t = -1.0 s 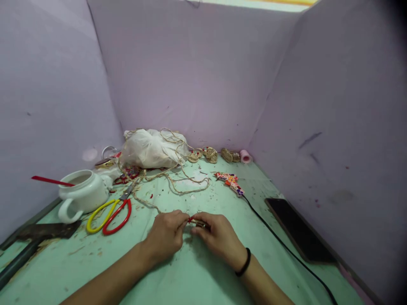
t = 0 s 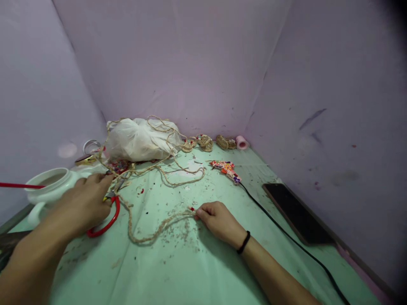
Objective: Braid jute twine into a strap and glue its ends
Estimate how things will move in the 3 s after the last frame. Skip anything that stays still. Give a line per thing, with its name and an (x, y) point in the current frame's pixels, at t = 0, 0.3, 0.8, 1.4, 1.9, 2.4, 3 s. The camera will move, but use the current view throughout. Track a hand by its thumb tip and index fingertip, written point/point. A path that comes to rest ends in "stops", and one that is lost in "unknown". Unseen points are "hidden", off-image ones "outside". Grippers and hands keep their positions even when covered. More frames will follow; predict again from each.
braided jute twine: (132, 236) (131, 227) (128, 225) (122, 223) (124, 223) (121, 227) (129, 222)
left hand: (106, 197)/(115, 179) (181, 219)/(181, 222) (182, 222)/(189, 219) (173, 212)/(177, 217) (170, 222)/(183, 221) (169, 222)/(179, 225) (176, 224)/(185, 226)
right hand: (198, 213)/(195, 224) (193, 217)/(197, 231) (195, 222)/(205, 233) (219, 202)/(214, 208) (214, 216)/(212, 221) (216, 215)/(215, 219) (198, 220)/(194, 218)

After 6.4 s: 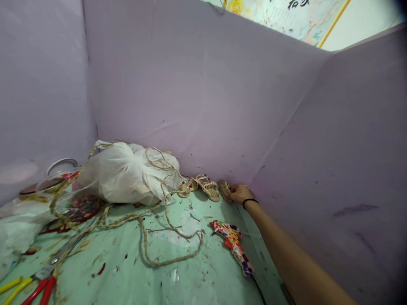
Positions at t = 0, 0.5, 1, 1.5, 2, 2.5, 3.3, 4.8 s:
right hand: (229, 189)/(231, 187) (230, 190)/(230, 187) (238, 224)/(237, 222) outside outside outside outside outside

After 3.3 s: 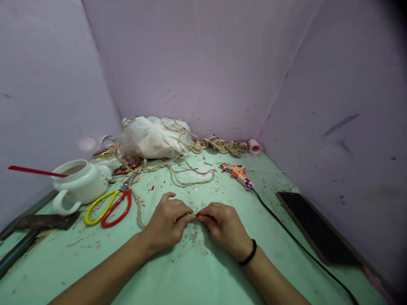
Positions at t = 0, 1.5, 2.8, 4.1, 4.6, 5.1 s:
braided jute twine: (139, 212) (159, 183) (149, 195) (153, 190) (155, 190) (155, 188)
left hand: (190, 215)/(193, 218) (134, 90)/(127, 83) (177, 219)/(184, 220) (175, 213)/(185, 213) (181, 218)/(188, 220) (178, 221)/(184, 224)
right hand: (200, 216)/(195, 221) (210, 204)/(206, 208) (218, 221)/(214, 217) (221, 215)/(222, 209) (221, 212)/(223, 210) (226, 215)/(234, 214)

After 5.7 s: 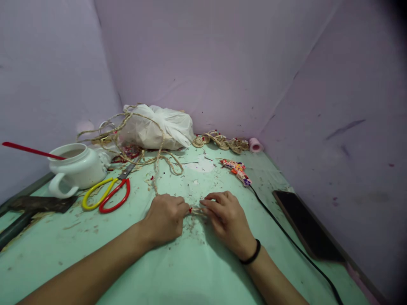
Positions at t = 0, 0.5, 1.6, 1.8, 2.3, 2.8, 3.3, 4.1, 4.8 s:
braided jute twine: (155, 180) (155, 180) (138, 188) (140, 192) (135, 193) (140, 191) (141, 191) (134, 195) (133, 193)
left hand: (184, 210)/(185, 215) (186, 210)/(188, 211) (205, 211)/(198, 222) (201, 210)/(202, 218) (189, 217)/(190, 222) (200, 217)/(196, 225) (197, 218)/(197, 227) (188, 213)/(187, 220) (186, 213)/(186, 221)
right hand: (206, 208)/(200, 203) (208, 206)/(203, 208) (236, 205)/(237, 208) (238, 206)/(239, 208) (247, 205)/(239, 193) (205, 216)/(202, 222) (212, 222)/(211, 226) (225, 220)/(224, 217) (226, 214)/(226, 217)

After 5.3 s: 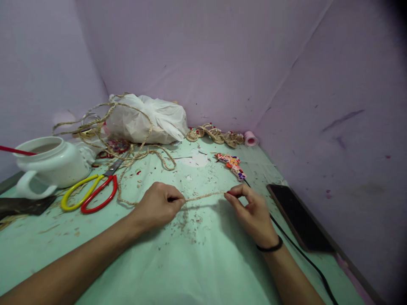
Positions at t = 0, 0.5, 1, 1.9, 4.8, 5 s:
braided jute twine: (120, 190) (126, 190) (127, 190) (125, 190) (126, 186) (128, 182)
left hand: (181, 202)/(180, 212) (190, 205)/(192, 211) (191, 208)/(186, 218) (189, 209)/(186, 217) (190, 208)/(187, 218) (193, 206)/(187, 217)
right hand: (226, 194)/(229, 197) (223, 187)/(219, 188) (221, 190)/(221, 192) (219, 189)/(222, 190) unknown

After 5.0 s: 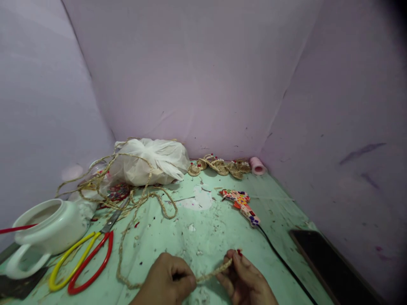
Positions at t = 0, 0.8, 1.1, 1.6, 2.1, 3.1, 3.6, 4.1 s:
braided jute twine: (120, 254) (129, 244) (126, 249) (125, 254) (123, 251) (115, 256) (115, 257) (118, 253)
colorful patterned hot glue gun: (241, 203) (241, 203) (241, 203) (241, 203) (239, 201) (224, 239) (228, 239) (229, 240)
left hand: (196, 282)/(190, 298) (189, 284)/outside (190, 277)/(191, 294) (189, 270)/(188, 290) (189, 268)/(187, 289) (183, 262)/(179, 269) (182, 263)/(179, 272) (186, 261)/(180, 273)
right hand: (231, 256)/(229, 256) (229, 250)/(227, 257) (235, 255)/(233, 258) (238, 254)/(235, 251) (243, 217)/(248, 218) (229, 270)/(224, 251) (233, 257)/(226, 258) (240, 248)/(231, 254)

